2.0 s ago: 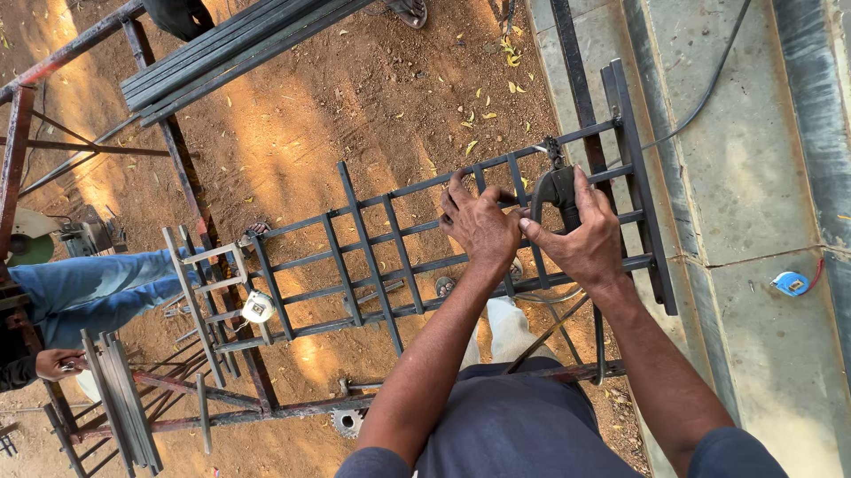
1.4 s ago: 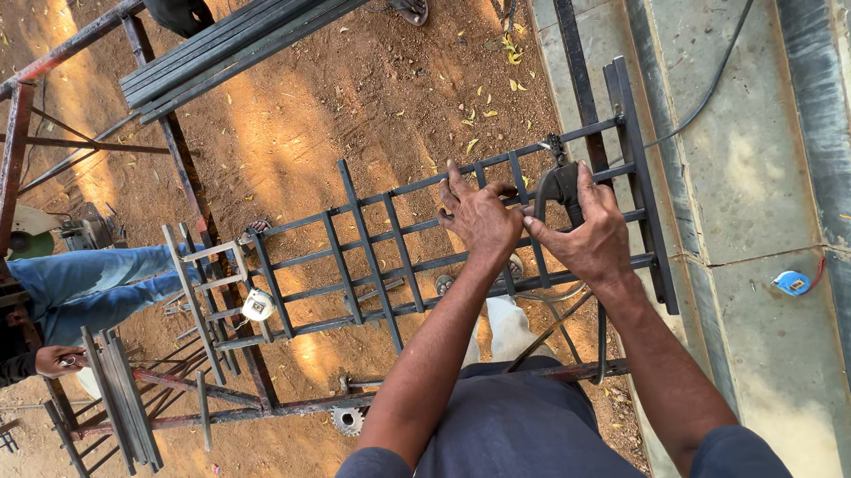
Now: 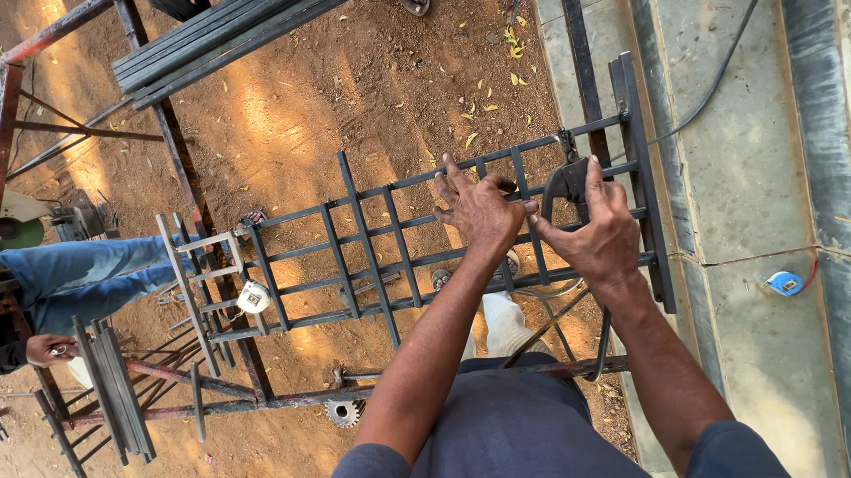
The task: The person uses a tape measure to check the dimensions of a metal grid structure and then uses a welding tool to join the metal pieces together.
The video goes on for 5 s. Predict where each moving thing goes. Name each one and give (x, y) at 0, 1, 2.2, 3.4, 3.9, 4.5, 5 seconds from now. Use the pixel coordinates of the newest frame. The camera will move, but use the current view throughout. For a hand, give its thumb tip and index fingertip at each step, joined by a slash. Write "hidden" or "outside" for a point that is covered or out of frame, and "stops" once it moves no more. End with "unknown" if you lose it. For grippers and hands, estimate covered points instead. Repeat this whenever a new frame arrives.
black welding electrode holder: (574, 181) (572, 179) (585, 174) (588, 173) (591, 174) (578, 185) (566, 183)
right hand: (534, 223)/(598, 159) (531, 223)/(596, 159) (539, 214)/(612, 155) (549, 213)/(619, 152) (546, 213)/(611, 153) (542, 215)/(583, 162) (533, 213)/(564, 162)

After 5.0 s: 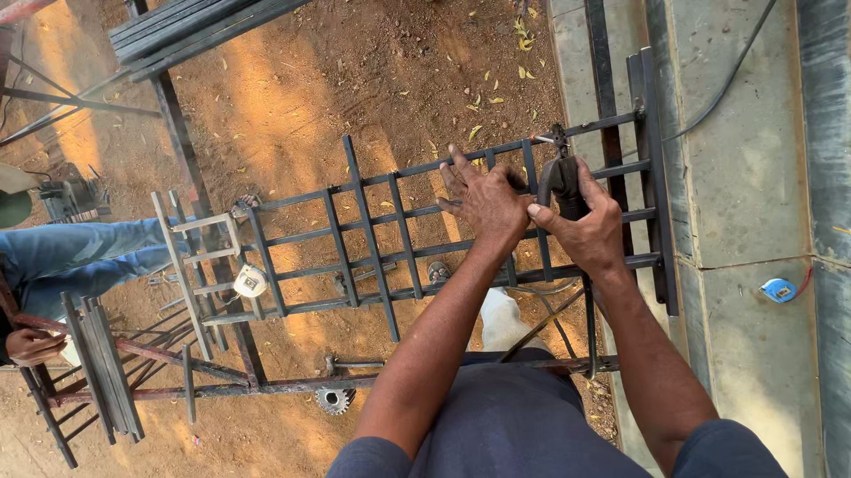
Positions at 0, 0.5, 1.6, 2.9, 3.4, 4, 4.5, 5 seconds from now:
black welding electrode holder: (566, 181) (565, 183) (567, 207) (654, 326) (574, 363) (573, 348) (573, 350) (573, 357)
left hand: (535, 197)/(520, 186) (536, 202)/(516, 185) (538, 218)/(518, 201) (563, 229)/(543, 210) (572, 219)/(551, 203) (563, 214)/(547, 201) (556, 207)/(548, 200) (561, 206)/(548, 199)
right hand: (532, 208)/(565, 159) (533, 210)/(559, 179) (536, 234)/(565, 188) (634, 345)/(682, 295) (575, 388)/(593, 357) (573, 371)/(589, 341) stops

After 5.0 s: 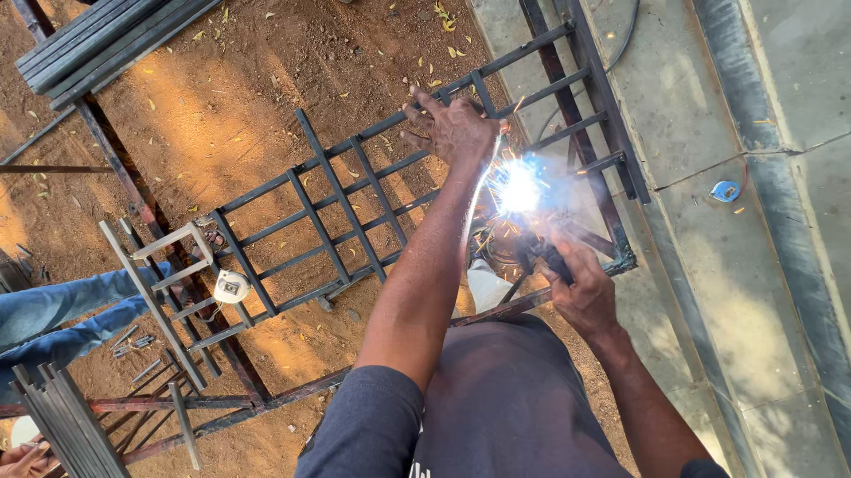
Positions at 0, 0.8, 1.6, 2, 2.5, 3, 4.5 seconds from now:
black welding electrode holder: (541, 251) (546, 249) (514, 259) (513, 255) (517, 258) (516, 255) (655, 292)
left hand: (497, 120)/(484, 116) (498, 113)/(459, 94) (486, 156)/(440, 99) (476, 156)/(458, 148) (481, 127)/(460, 134) (481, 124)/(459, 93) (472, 152)/(459, 138)
right hand: (545, 270)/(553, 233) (549, 274)/(559, 236) (529, 279)/(534, 250) (523, 275)/(529, 247) (525, 273)/(531, 245) (521, 273)/(530, 244) (636, 324)/(662, 288)

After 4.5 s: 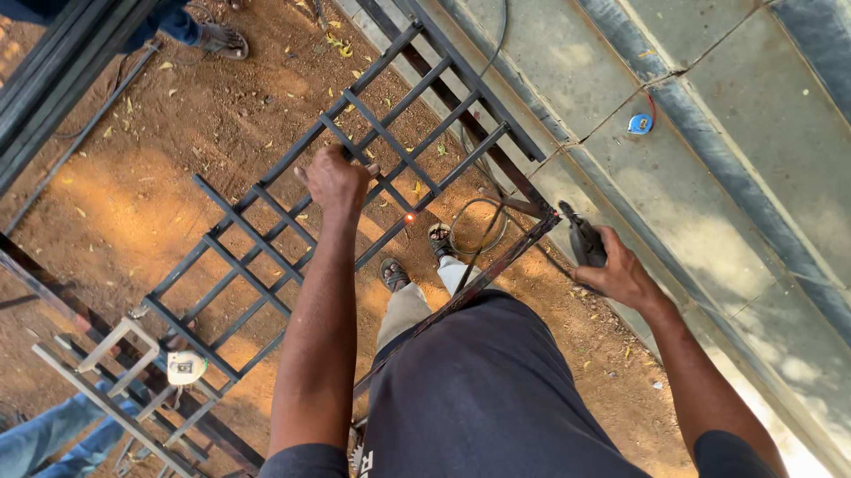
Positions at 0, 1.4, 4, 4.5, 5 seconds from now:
black welding electrode holder: (585, 242) (592, 147) (694, 85) (644, 167) (608, 216)
left hand: (374, 167)/(357, 158) (352, 162)/(347, 156) unknown
right hand: (577, 277)/(592, 235) (587, 172)/(595, 142) (686, 91)/(692, 98) (656, 145)/(634, 155) (650, 182)/(578, 203)

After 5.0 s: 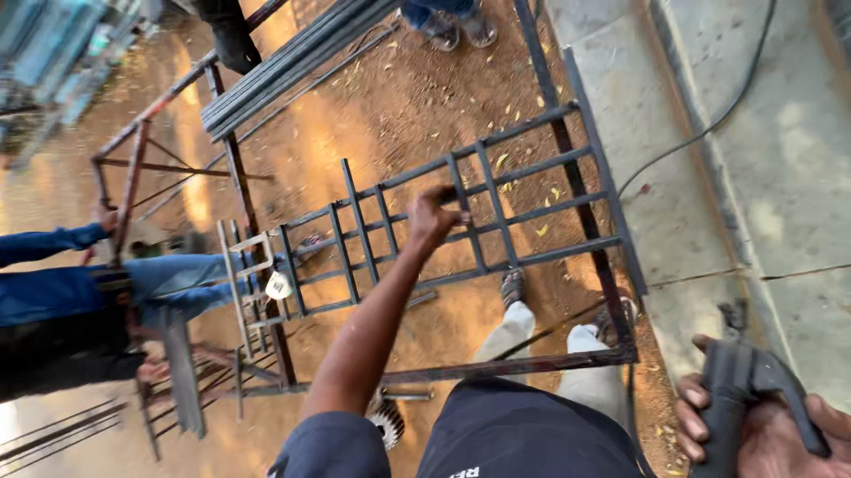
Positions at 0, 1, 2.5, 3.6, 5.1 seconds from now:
black welding electrode holder: (729, 392) (451, 179) (449, 182) (434, 184) (753, 299)
left hand: (470, 215)/(457, 187) (489, 207)/(481, 195) (481, 209)/(476, 200) (479, 210)/(471, 201) (482, 200)/(464, 178)
right hand: (807, 391)/(702, 353) (451, 192)/(491, 175) (441, 203)/(493, 177) (427, 204)/(466, 183) (744, 326)/(770, 303)

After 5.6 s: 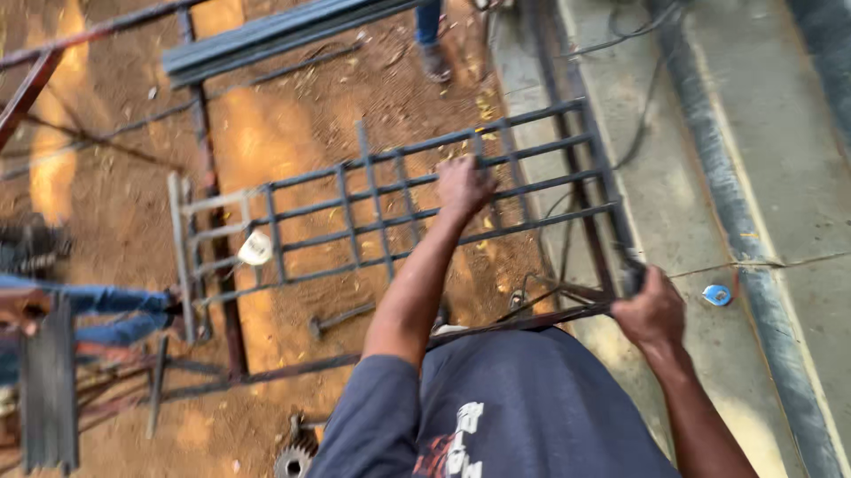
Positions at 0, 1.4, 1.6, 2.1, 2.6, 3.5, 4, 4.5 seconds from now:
black welding electrode holder: (633, 278) (595, 326) (582, 322) stops
white and green tape measure: (255, 248) (270, 251) (277, 244) (454, 286) (596, 168) (569, 111) (583, 148) (591, 201)
left hand: (499, 180)/(482, 166) (284, 248)/(264, 245) (297, 248)/(281, 243) (466, 286)/(466, 282) (410, 191)/(421, 194) (420, 181)/(428, 187) (429, 215)/(438, 220) (439, 262)/(448, 268)
right hand: (628, 295)/(646, 271) (609, 294)/(629, 330) (591, 315)/(623, 343) (451, 301)/(453, 266) (600, 187)/(593, 179) (568, 150)/(566, 145) (586, 188)/(581, 182) (589, 233)/(580, 225)

